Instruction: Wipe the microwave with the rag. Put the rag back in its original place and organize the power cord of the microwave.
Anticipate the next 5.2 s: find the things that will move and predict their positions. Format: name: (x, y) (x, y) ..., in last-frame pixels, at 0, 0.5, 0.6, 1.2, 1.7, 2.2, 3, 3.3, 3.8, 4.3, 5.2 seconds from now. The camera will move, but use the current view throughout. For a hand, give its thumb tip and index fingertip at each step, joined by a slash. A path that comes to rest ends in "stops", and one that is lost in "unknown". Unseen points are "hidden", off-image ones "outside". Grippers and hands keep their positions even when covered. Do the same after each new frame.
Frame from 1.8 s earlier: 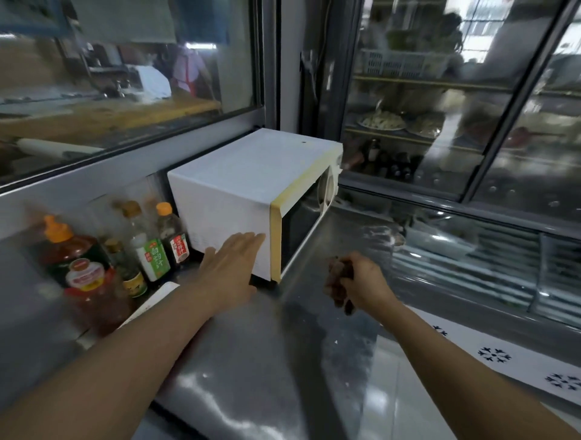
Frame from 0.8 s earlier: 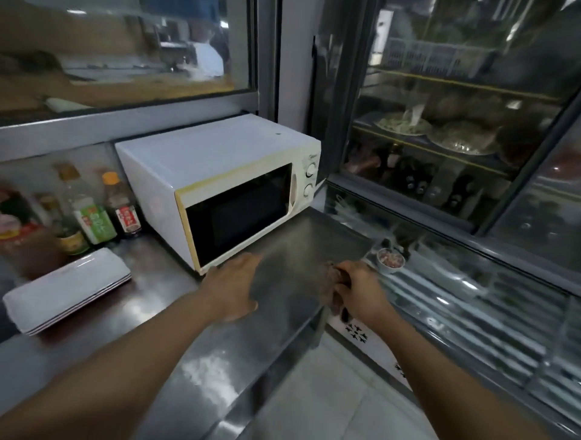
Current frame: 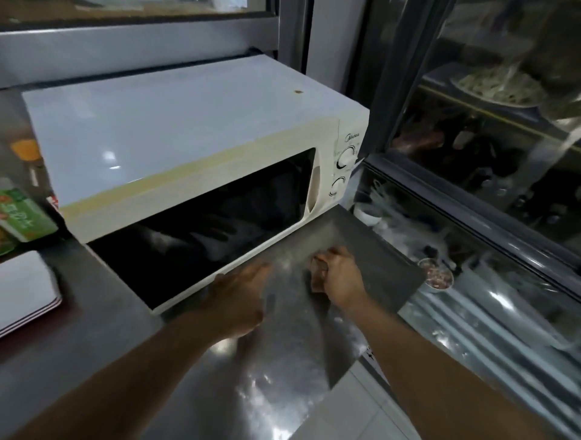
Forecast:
brown rag: (318, 273) (332, 279) (347, 270) (511, 268) outside hidden outside outside (414, 425) (348, 405) (309, 365)
left hand: (273, 294)/(274, 250) (285, 284)/(289, 244) (294, 283)/(291, 240) (408, 253)/(415, 261) (483, 299)/(505, 342) outside outside/(434, 428) (413, 432)/(421, 419) (360, 419)/(359, 407) (312, 398)/(313, 388) (286, 362)/(283, 355)
right hand: (324, 266)/(317, 258) (340, 276)/(327, 268) (349, 267)/(345, 257) (412, 250)/(425, 238) (466, 341)/(435, 270) outside (512, 433)/(490, 389) (466, 414)/(445, 382) (407, 413)/(392, 389) (350, 392)/(341, 377) (310, 348)/(302, 340)

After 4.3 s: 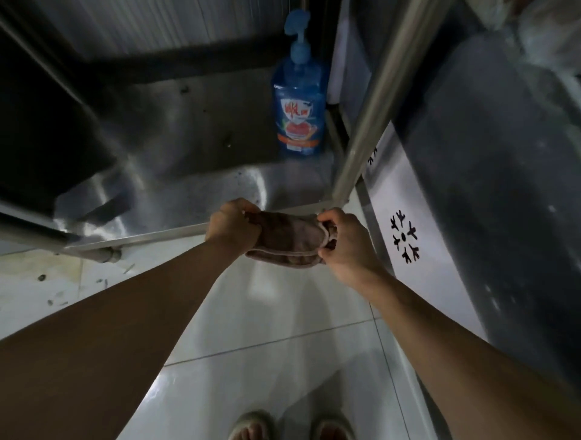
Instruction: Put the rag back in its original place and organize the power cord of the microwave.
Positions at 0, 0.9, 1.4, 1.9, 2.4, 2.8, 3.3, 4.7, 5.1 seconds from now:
brown rag: (288, 239) (285, 194) (286, 192) (369, 61) (369, 61) (369, 61) (369, 61) hidden hidden
left hand: (253, 220)/(263, 210) (261, 184)/(263, 175) (265, 191)/(257, 170) (269, 195)/(257, 143) unknown
right hand: (319, 245)/(317, 218) (306, 186)/(300, 169) (314, 211)/(305, 182) (375, 222)/(352, 157) unknown

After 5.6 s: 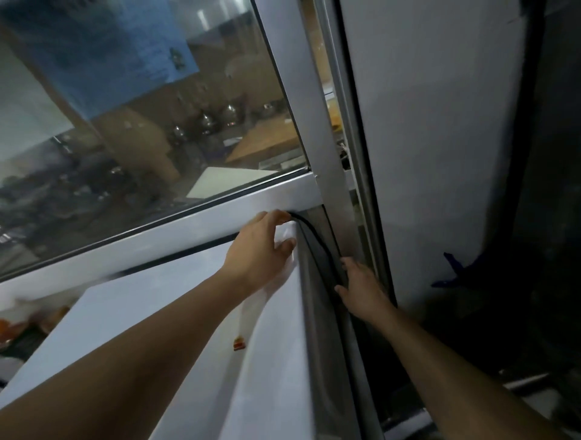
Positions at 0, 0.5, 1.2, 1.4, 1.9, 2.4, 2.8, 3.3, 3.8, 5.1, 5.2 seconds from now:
black power cord: (323, 245) (319, 241) (367, 206) (374, 191) (366, 185) (368, 155) (335, 59) outside hidden outside outside
left hand: (293, 234)/(290, 213) (290, 232)/(289, 211) (328, 210)/(325, 181) (348, 195)/(346, 173) (341, 182)/(340, 184) (288, 144)/(292, 143) (301, 46)/(316, 46) (217, 29)/(226, 25) outside (310, 91)/(300, 60) (320, 96)/(320, 75)
right hand: (335, 284)/(341, 259) (341, 288)/(339, 286) (396, 218)/(400, 219) (393, 196)/(392, 196) (379, 208)/(379, 197) (411, 205)/(404, 215) (363, 99)/(362, 95) outside unknown

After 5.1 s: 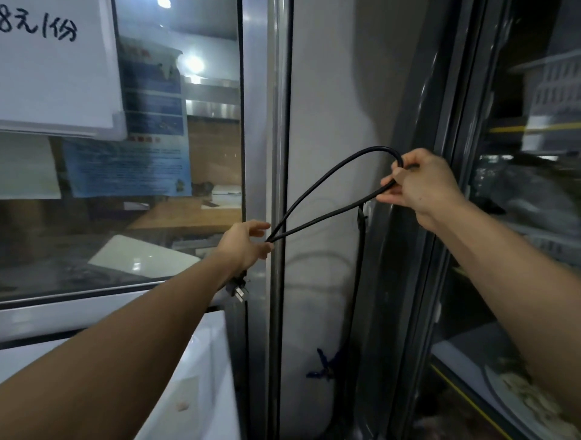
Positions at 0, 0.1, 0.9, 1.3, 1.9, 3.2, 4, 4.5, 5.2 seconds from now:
black power cord: (343, 186) (345, 189) (319, 254) (296, 281) (267, 308) (239, 291) (227, 306) (227, 305) (236, 306)
left hand: (271, 245)/(267, 225) (275, 248)/(274, 235) (281, 258)/(282, 258) (252, 276)/(253, 275) (243, 286)/(246, 283) (201, 303)/(207, 298) (194, 308)/(196, 298) (194, 299)/(197, 288) (194, 305)/(196, 294)
right hand: (396, 168)/(392, 167) (400, 171)/(395, 170) (319, 247)/(323, 233) (330, 256)/(324, 264) (285, 280)/(285, 290) (253, 302)/(260, 314) (242, 331)/(241, 344) (238, 324)/(236, 327) (246, 345)/(241, 338)

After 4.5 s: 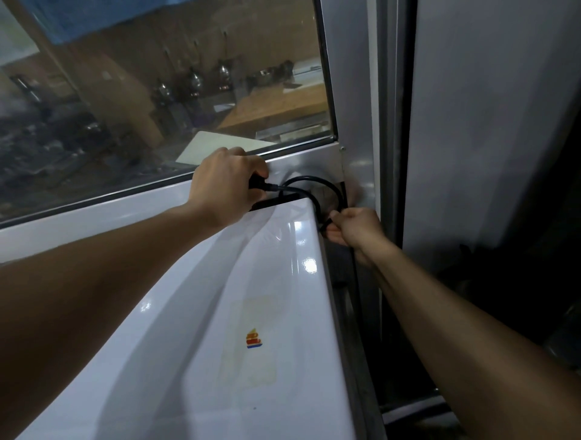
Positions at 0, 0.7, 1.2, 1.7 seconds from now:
black power cord: (313, 191) (327, 192) (326, 193) (322, 190)
left hand: (262, 184)/(265, 169) (265, 193)/(266, 178) (262, 194)/(261, 181) (259, 202)/(255, 187)
right hand: (333, 215)/(331, 219) (347, 243)/(341, 233) (347, 241)/(349, 225) (344, 232)/(345, 208)

